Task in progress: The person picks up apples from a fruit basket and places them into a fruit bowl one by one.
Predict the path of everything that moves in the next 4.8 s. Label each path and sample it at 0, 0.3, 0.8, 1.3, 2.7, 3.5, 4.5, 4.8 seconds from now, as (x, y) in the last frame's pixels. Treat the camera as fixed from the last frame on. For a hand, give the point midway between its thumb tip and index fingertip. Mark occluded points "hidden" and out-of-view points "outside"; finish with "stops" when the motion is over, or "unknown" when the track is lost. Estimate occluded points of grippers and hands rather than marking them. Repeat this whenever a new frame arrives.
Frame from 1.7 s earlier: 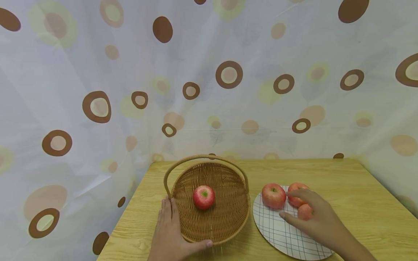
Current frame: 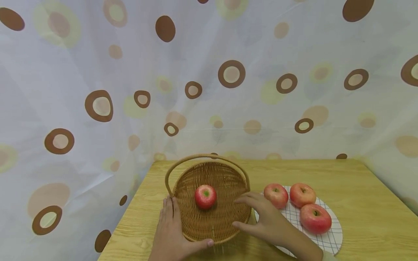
red apple: (206, 196) (206, 196) (206, 196) (206, 196) (206, 196) (206, 197) (205, 214) (205, 217)
right hand: (236, 210) (231, 211) (221, 208) (218, 204) (210, 190) (209, 193) (207, 213) (208, 214)

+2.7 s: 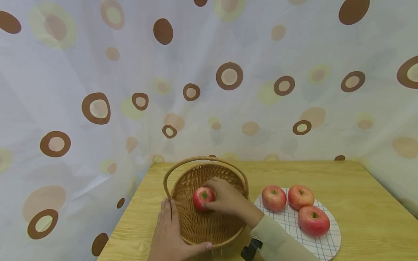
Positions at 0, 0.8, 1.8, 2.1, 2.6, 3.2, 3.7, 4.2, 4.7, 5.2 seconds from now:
red apple: (204, 199) (204, 199) (203, 217) (203, 220) (206, 219) (213, 216) (236, 212) (267, 218) (277, 224) (278, 224)
right hand: (208, 192) (207, 195) (205, 215) (207, 217) (208, 216) (215, 212) (239, 208) (270, 213) (278, 220) (278, 221)

